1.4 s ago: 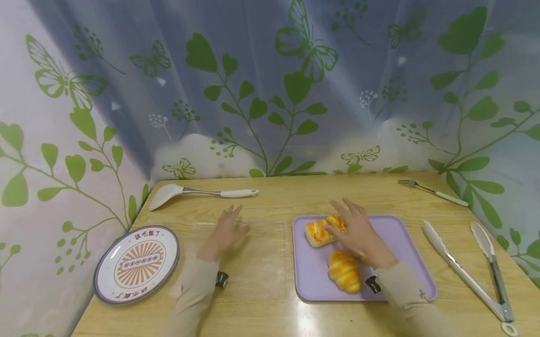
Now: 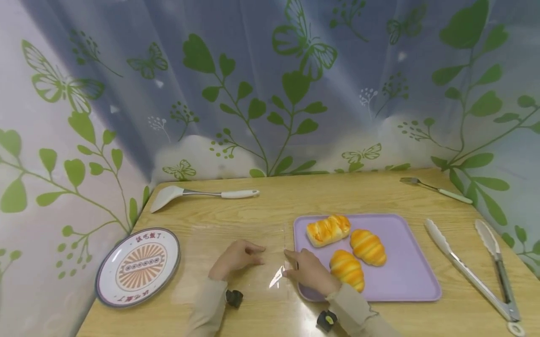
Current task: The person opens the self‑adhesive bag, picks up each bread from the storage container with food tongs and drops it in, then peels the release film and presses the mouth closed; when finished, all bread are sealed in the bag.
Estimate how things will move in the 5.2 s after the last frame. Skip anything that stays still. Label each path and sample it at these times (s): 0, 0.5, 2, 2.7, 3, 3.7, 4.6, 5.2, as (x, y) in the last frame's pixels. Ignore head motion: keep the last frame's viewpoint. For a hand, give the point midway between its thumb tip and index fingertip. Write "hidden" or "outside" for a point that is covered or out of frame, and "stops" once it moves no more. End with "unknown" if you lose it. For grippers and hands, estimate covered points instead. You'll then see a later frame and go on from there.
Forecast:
clear plastic bag: (237, 263) (238, 261) (238, 253) (238, 251) stops
white-tipped metal food tongs: (484, 271) (484, 271) (484, 271) (484, 271) (484, 271) (484, 271) (480, 266) (453, 261)
left hand: (264, 251) (249, 250) (237, 239) stops
right hand: (283, 258) (283, 259) (285, 256) (324, 233) (386, 231) (476, 251) (473, 276) (456, 267)

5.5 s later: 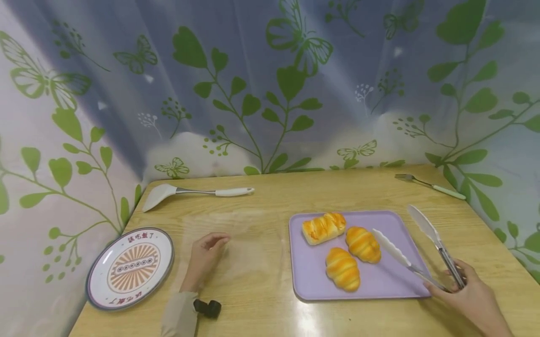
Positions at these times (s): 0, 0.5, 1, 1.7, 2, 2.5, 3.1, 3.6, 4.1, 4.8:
white-tipped metal food tongs: (430, 261) (409, 262) (403, 267) (403, 265) (396, 256) (360, 245) (297, 247) (286, 252) stops
striped croissant bread: (363, 244) (363, 244) (363, 244) (363, 240) (358, 231) (323, 224) (265, 242) (256, 249) (259, 249) (252, 248)
left hand: (232, 233) (231, 231) (231, 233) (231, 233) (232, 233) (233, 234) (238, 237) (237, 235) (238, 234) (243, 236)
right hand: (432, 266) (411, 263) (410, 270) (409, 269) (403, 262) (367, 251) (308, 250) (297, 250) stops

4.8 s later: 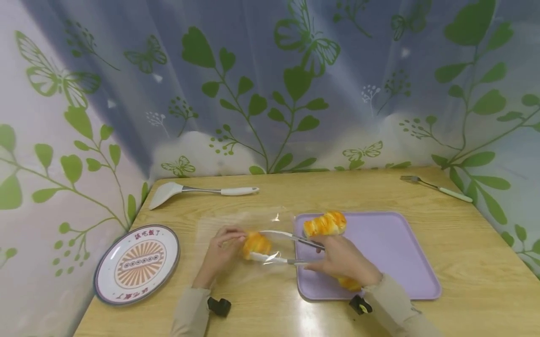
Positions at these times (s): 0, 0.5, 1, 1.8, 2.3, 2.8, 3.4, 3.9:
white-tipped metal food tongs: (293, 250) (276, 250) (269, 248) (268, 245) (265, 244) (269, 244) (321, 245) (356, 250)
striped croissant bread: (256, 246) (241, 248) (236, 246) (221, 236) stops
right hand: (304, 249) (289, 249) (279, 244) (278, 242) (276, 241) (280, 242) (328, 245) (358, 254)

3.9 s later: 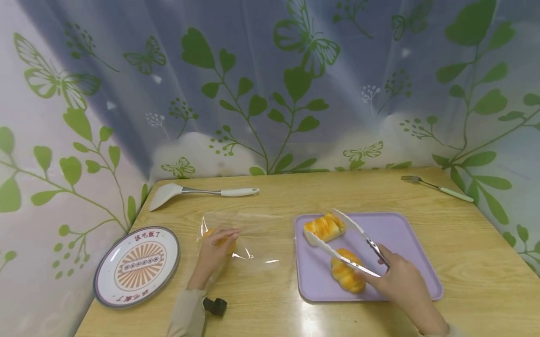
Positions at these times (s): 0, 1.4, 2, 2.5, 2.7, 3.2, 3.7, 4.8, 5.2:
white-tipped metal food tongs: (357, 251) (360, 248) (347, 254) (320, 262) (310, 259) (294, 249) (304, 255) (289, 249) (292, 250)
rectangular glazed bread: (325, 228) (330, 225) (311, 230) (284, 245) (273, 248) (258, 246) (266, 249) (247, 250) (248, 250)
right hand: (359, 255) (365, 254) (354, 269) (326, 267) (320, 262) (306, 247) (314, 254) (299, 245) (302, 247)

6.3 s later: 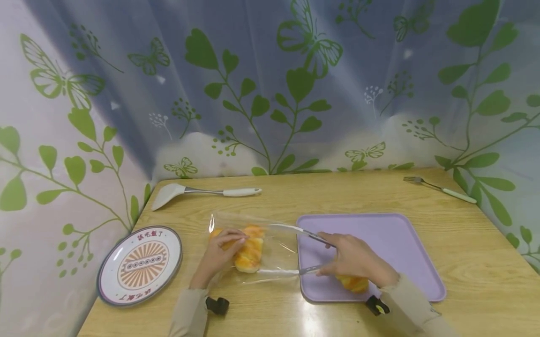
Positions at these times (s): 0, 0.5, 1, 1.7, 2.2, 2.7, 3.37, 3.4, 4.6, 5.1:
white-tipped metal food tongs: (303, 252) (337, 253) (386, 279) (383, 276) (334, 262) (309, 259) (313, 254) (314, 253) (307, 255) (340, 241)
striped croissant bread: (353, 280) (353, 280) (353, 280) (334, 255) (291, 247) (275, 245) (269, 249) stops
right hand: (315, 248) (345, 253) (396, 280) (390, 276) (343, 264) (318, 264) (323, 256) (323, 255) (317, 255) (347, 243)

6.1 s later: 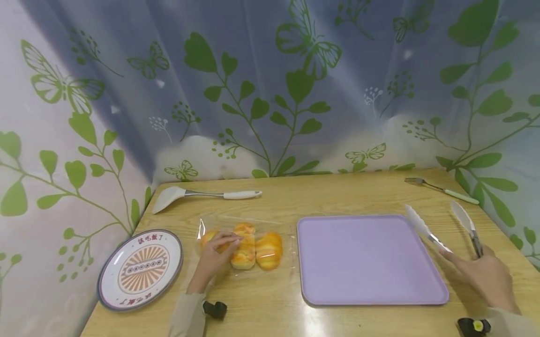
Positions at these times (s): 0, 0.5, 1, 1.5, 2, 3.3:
clear plastic bag: (246, 247) (246, 247) (246, 247) (247, 247) (247, 247) (265, 224)
white-tipped metal food tongs: (452, 236) (459, 242) (460, 243) (468, 258) stops
rectangular glazed bread: (244, 246) (244, 246) (244, 246) (244, 246) (244, 246) (255, 222)
striped croissant bread: (268, 251) (268, 251) (268, 251) (268, 251) (268, 251) (275, 205)
left hand: (243, 237) (243, 238) (243, 236) (250, 219) (267, 217) (228, 189)
right hand: (451, 249) (457, 256) (454, 250) (392, 226) (305, 252) (304, 204)

